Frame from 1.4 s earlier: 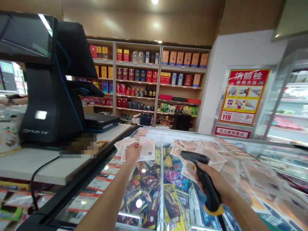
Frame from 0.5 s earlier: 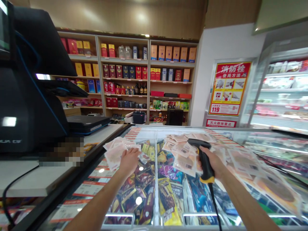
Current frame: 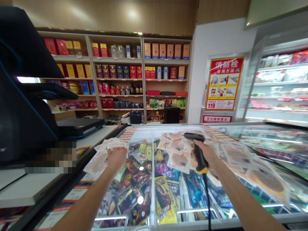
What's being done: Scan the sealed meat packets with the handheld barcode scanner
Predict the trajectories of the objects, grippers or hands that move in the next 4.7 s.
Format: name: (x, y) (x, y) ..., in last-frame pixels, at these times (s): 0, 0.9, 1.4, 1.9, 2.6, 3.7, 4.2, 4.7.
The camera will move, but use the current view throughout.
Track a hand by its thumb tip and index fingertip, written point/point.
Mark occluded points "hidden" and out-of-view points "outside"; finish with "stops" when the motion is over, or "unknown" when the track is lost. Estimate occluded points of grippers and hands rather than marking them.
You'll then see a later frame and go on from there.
black and yellow barcode scanner: (199, 152) (192, 154) (176, 164) (181, 160) (193, 153) (193, 153) (189, 155) (182, 161)
sealed meat packet: (179, 160) (168, 159) (143, 143) (137, 142) (116, 148) (114, 144) stops
sealed meat packet: hidden hidden hidden hidden hidden (166, 141) (157, 145) (150, 143)
left hand: (123, 154)/(128, 155) (166, 160)/(163, 158) (139, 146)/(140, 146) (133, 147)/(133, 145) (110, 150)/(104, 146) (165, 148)/(162, 143) (156, 145)/(154, 145) (148, 142)/(148, 142)
right hand: (194, 141)/(194, 147) (188, 143)/(187, 149) (172, 150)/(170, 162) (176, 147)/(175, 155) (188, 143)/(188, 147) (189, 142)/(188, 147) (185, 143)/(185, 150) (178, 147)/(176, 153)

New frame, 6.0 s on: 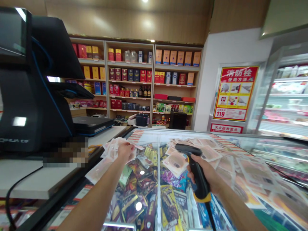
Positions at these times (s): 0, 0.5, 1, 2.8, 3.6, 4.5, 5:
black and yellow barcode scanner: (196, 171) (206, 165) (205, 166) (181, 162) (195, 160) (183, 169) (193, 162)
sealed meat packet: (176, 162) (176, 162) (176, 160) (128, 152) (125, 151) stops
sealed meat packet: hidden hidden hidden (172, 165) hidden (149, 150) (140, 152)
right hand: (192, 156)/(188, 163) (201, 152)/(200, 159) (200, 153)/(199, 159) (177, 149)/(178, 155) (191, 147)/(190, 153) (178, 153)/(176, 161) (188, 148)/(187, 156)

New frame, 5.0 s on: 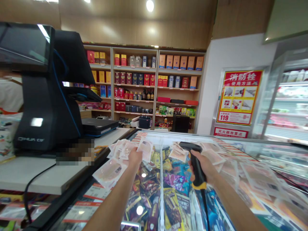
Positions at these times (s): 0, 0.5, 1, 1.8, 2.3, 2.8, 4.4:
black and yellow barcode scanner: (196, 165) (207, 163) (211, 165) (204, 169) (195, 172) (198, 170) (213, 165)
sealed meat packet: (144, 154) (134, 155) (137, 161) stops
sealed meat packet: (179, 154) (179, 154) (179, 154) (171, 160) (162, 152) (154, 152) (140, 154)
right hand: (191, 151)/(190, 158) (202, 151)/(202, 157) (207, 152)/(205, 157) (199, 155)/(197, 160) (191, 156)/(187, 165) (194, 156)/(190, 165) (209, 151)/(207, 157)

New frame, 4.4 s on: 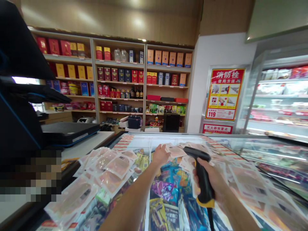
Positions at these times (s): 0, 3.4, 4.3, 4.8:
black and yellow barcode scanner: (202, 176) (206, 177) (175, 181) (189, 177)
sealed meat packet: (175, 151) (107, 165) (107, 165) hidden
sealed meat packet: hidden (171, 167) (140, 159) (132, 159)
left hand: (169, 153)/(165, 146) (164, 156)/(163, 157) (136, 157)/(137, 157) unknown
right hand: (197, 160)/(195, 165) (201, 162)/(198, 168) (171, 163)/(168, 171) (184, 162)/(183, 170)

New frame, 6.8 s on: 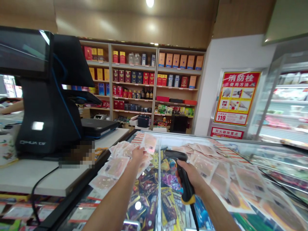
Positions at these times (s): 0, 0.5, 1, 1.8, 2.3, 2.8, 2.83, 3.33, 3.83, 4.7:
black and yellow barcode scanner: (182, 175) (189, 170) (204, 171) (210, 175) (199, 172) (188, 170) (188, 170) (192, 169) (207, 171) (209, 172)
sealed meat packet: (149, 143) (138, 148) (138, 149) (138, 149) hidden hidden hidden hidden hidden hidden
sealed meat packet: hidden (178, 158) (178, 158) (180, 157) (169, 153) (157, 149) (156, 149) (139, 149) (134, 148) (136, 149)
left hand: (144, 145)/(144, 145) (134, 144)/(132, 144) unknown
right hand: (179, 161)/(177, 170) (185, 157)/(183, 163) (200, 159)/(199, 165) (205, 163)/(204, 169) (195, 159)/(192, 167) (184, 156)/(182, 164) (184, 156)/(182, 164) (189, 156)/(187, 164) (202, 159)/(201, 165) (204, 159)/(203, 165)

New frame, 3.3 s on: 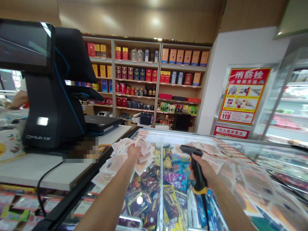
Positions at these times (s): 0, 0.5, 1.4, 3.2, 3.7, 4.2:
black and yellow barcode scanner: (196, 168) (211, 170) (213, 172) (182, 169) (178, 169) (168, 166)
sealed meat packet: (179, 150) (179, 150) (179, 150) (139, 139) (124, 144) (117, 151)
left hand: (141, 145)/(139, 144) (137, 141)/(131, 137) unknown
right hand: (193, 155)/(190, 162) (207, 159)/(206, 165) (208, 159)/(207, 165) (178, 156)/(178, 165) (174, 157)/(174, 166) (165, 155)/(165, 160)

